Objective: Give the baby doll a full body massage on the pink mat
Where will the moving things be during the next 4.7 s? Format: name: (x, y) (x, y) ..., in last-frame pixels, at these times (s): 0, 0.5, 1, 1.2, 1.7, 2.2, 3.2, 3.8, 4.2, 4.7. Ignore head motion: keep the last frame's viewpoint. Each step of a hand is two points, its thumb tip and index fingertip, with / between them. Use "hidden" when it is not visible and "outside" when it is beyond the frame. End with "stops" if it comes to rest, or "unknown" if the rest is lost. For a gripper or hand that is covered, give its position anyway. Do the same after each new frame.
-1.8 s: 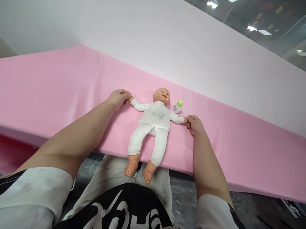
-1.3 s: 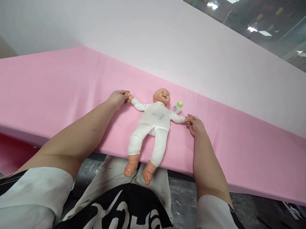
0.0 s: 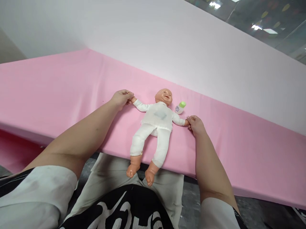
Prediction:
right hand: (186, 116)/(189, 120) (190, 114)/(189, 113) (182, 115)/(189, 109) (171, 122)/(170, 116) (182, 115)/(186, 108) unknown

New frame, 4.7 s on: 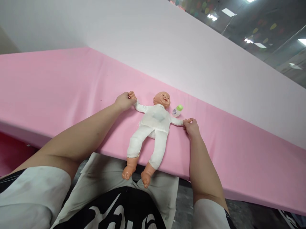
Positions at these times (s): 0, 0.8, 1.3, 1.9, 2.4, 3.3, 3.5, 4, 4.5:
left hand: (135, 102)/(131, 99) (151, 114)/(153, 109) (136, 100)/(135, 99) (150, 117)/(153, 113) (145, 103)/(145, 98) (150, 115)/(152, 110) (150, 118)/(154, 114) (140, 99)/(136, 101) unknown
right hand: (183, 121)/(190, 117) (169, 122)/(169, 115) (183, 120)/(192, 117) (168, 125)/(166, 119) (182, 116)/(188, 110) (169, 124)/(169, 117) (166, 126)/(163, 121) (187, 116)/(193, 113) (183, 116)/(190, 112)

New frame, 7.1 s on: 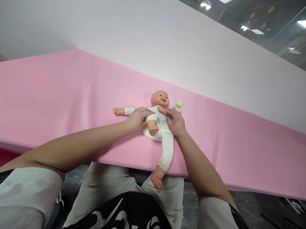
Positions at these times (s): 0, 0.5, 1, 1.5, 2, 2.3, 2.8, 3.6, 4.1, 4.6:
left hand: (149, 121)/(155, 116) (154, 144)/(161, 144) (148, 122)/(155, 118) (150, 123)/(154, 121) (154, 144)/(160, 141) (149, 122)/(151, 122) (151, 126)/(154, 125) (150, 124)/(151, 124) (149, 121)/(150, 120) (154, 143)/(153, 142)
right hand: (168, 118)/(166, 112) (187, 114)/(193, 111) (181, 112)/(186, 107) (173, 115)/(178, 108) (183, 116)/(191, 114) (174, 115)/(176, 110) (177, 114)/(179, 108) (184, 112)/(189, 108) (168, 117)/(168, 110) (187, 115)/(194, 114)

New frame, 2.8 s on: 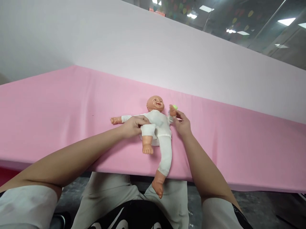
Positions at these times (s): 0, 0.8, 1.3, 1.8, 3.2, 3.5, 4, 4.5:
left hand: (148, 131)/(151, 129) (147, 129)/(149, 128) (146, 126)/(148, 125) (152, 148)/(151, 147) (151, 150)/(153, 148) (150, 137)/(151, 135) (147, 126)/(144, 126) (152, 145)/(154, 145)
right hand: (173, 117)/(175, 111) (180, 114)/(185, 110) (165, 120)/(165, 114) (184, 117)/(191, 115) (184, 116)/(191, 115) (184, 114)/(190, 111) (165, 121)/(163, 115) (185, 116)/(192, 114)

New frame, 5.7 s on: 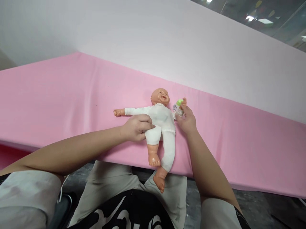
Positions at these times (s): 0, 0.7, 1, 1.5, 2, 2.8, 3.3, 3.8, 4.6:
baby doll in white outfit: (160, 124) (158, 124) (152, 121) (150, 122) (151, 121) (151, 121) (151, 120) (152, 121) (150, 122)
left hand: (152, 131)/(154, 132) (145, 143)/(153, 144) (147, 113)/(142, 113) (146, 113)/(142, 102) (146, 114)/(143, 98) (140, 106)/(130, 90) (139, 105)/(132, 88) (149, 119)/(154, 106) (138, 101)/(138, 95)
right hand: (176, 115)/(180, 105) (172, 125)/(175, 114) (162, 127)/(162, 112) (141, 151)/(131, 148) (164, 123)/(161, 116) (144, 157)/(143, 144) (143, 156)/(140, 147) (159, 125)/(156, 112) (136, 172)/(134, 160)

